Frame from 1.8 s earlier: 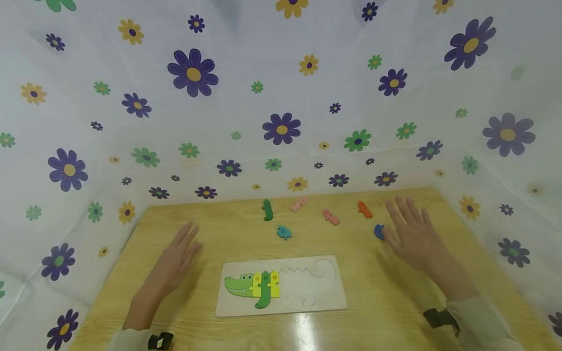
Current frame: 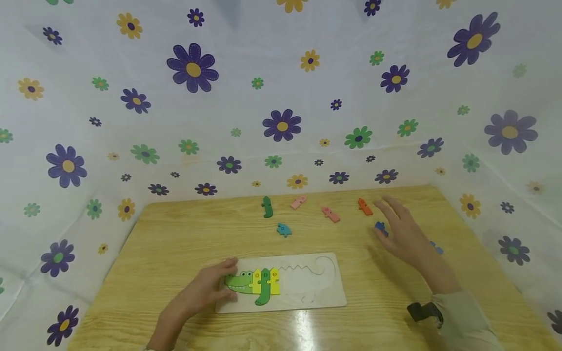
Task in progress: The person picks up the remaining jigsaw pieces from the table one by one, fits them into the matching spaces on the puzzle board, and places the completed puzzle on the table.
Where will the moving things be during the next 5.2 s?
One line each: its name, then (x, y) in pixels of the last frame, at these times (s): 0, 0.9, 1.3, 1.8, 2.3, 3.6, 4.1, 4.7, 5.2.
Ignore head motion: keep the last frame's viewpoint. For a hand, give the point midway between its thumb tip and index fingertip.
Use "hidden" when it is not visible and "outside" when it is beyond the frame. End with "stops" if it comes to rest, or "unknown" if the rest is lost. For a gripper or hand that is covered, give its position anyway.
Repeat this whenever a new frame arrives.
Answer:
wooden crocodile puzzle board: (281, 282) (283, 281) (284, 280) (284, 272) (283, 266) stops
right hand: (373, 215) (366, 212) (363, 211) (362, 210) (364, 208) (364, 206) (363, 205) (361, 208) (360, 210)

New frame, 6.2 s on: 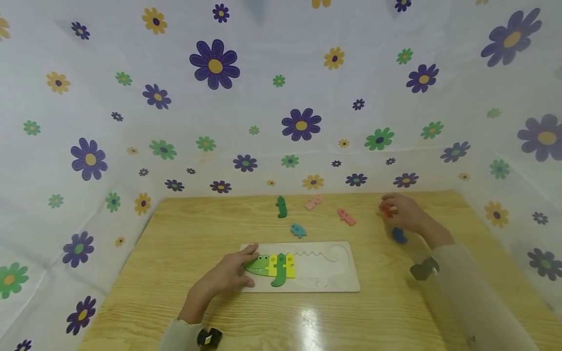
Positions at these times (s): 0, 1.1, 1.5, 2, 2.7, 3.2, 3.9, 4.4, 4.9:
orange puzzle piece: (386, 210) (389, 213) (392, 215) (397, 211) (400, 210) (396, 214) (390, 218) (385, 223) (383, 224)
right hand: (381, 212) (383, 219) (387, 219) (390, 217) (394, 216) (390, 220) (385, 225) (382, 229) (378, 230)

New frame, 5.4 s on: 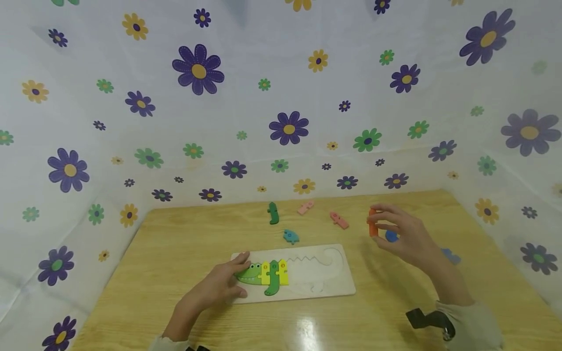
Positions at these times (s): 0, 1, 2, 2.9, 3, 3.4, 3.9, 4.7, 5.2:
orange puzzle piece: (373, 222) (361, 229) (344, 237) (332, 244) (331, 244) (327, 243) (323, 245) (313, 251) (306, 249)
right hand: (370, 228) (360, 235) (343, 246) (331, 251) (330, 251) (326, 249) (322, 252) (312, 256) (305, 255)

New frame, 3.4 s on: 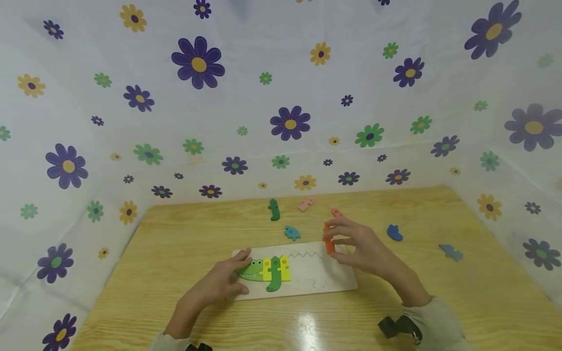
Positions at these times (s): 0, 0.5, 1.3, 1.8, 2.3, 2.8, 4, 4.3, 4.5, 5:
orange puzzle piece: (329, 240) (325, 242) (315, 248) (308, 246) (305, 250) (304, 251) (298, 260) (296, 262) stops
right hand: (328, 246) (325, 248) (314, 253) (307, 251) (304, 254) (303, 256) (297, 263) (295, 265) stops

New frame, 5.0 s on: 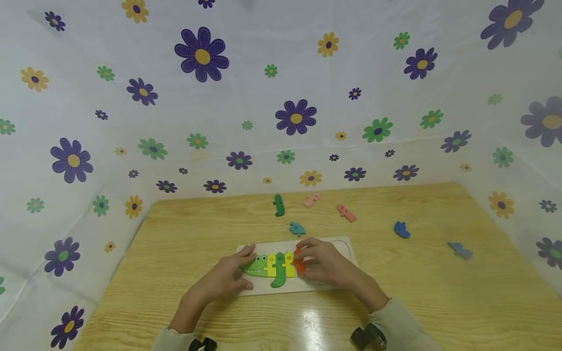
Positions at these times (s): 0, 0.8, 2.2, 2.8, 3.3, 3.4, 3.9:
right hand: (299, 265) (298, 267) (297, 267) (297, 267) (298, 261) (299, 258) (304, 244)

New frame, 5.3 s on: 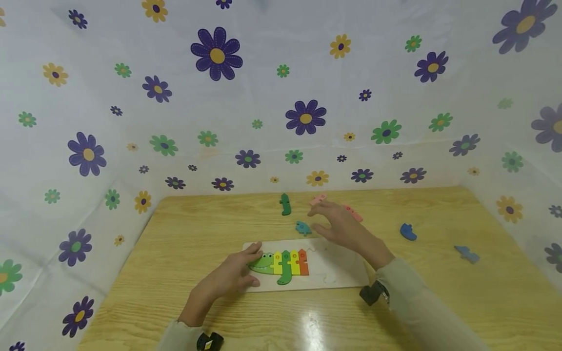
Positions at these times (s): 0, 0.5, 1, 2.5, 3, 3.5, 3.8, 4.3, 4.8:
right hand: (311, 220) (311, 216) (311, 211) (313, 203) (314, 199) (314, 199) (314, 199) (317, 201) (322, 202)

